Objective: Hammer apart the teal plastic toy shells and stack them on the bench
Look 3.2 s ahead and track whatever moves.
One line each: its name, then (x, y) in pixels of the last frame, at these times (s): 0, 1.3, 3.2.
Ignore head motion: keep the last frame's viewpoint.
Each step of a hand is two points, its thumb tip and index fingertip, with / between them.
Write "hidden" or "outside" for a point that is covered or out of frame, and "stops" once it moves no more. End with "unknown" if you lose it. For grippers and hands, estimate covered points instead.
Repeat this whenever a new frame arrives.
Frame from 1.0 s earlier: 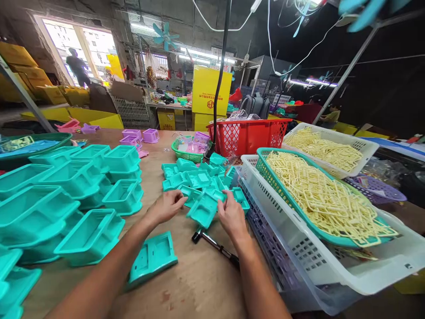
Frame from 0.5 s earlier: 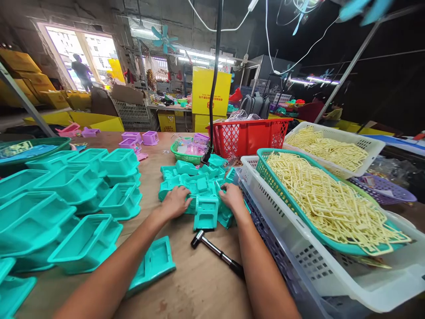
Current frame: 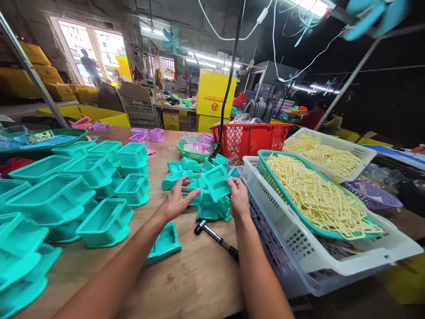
teal recessed toy shell: (216, 183) (191, 237) (191, 237)
left hand: (197, 190)/(189, 177) (207, 182)/(202, 179) (137, 177)/(136, 169)
right hand: (228, 180)/(224, 182) (234, 170)/(233, 169) (209, 170)/(210, 167)

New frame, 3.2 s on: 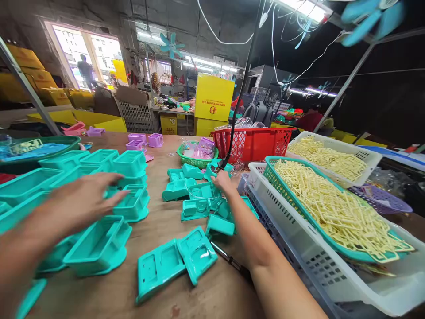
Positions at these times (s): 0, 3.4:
right hand: (213, 177)/(215, 174) (215, 199)/(216, 192)

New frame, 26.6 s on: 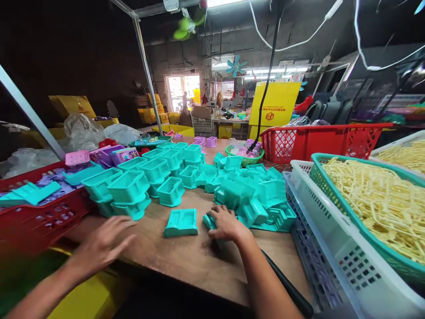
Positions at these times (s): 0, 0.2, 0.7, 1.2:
teal flat toy panel: (181, 222) (185, 221) (181, 220) (177, 229)
teal recessed toy shell: (211, 223) (216, 218) (200, 221) (200, 221)
right hand: (210, 234)/(206, 216) (217, 226)/(214, 209) (200, 191)/(202, 185) (198, 173)/(198, 172)

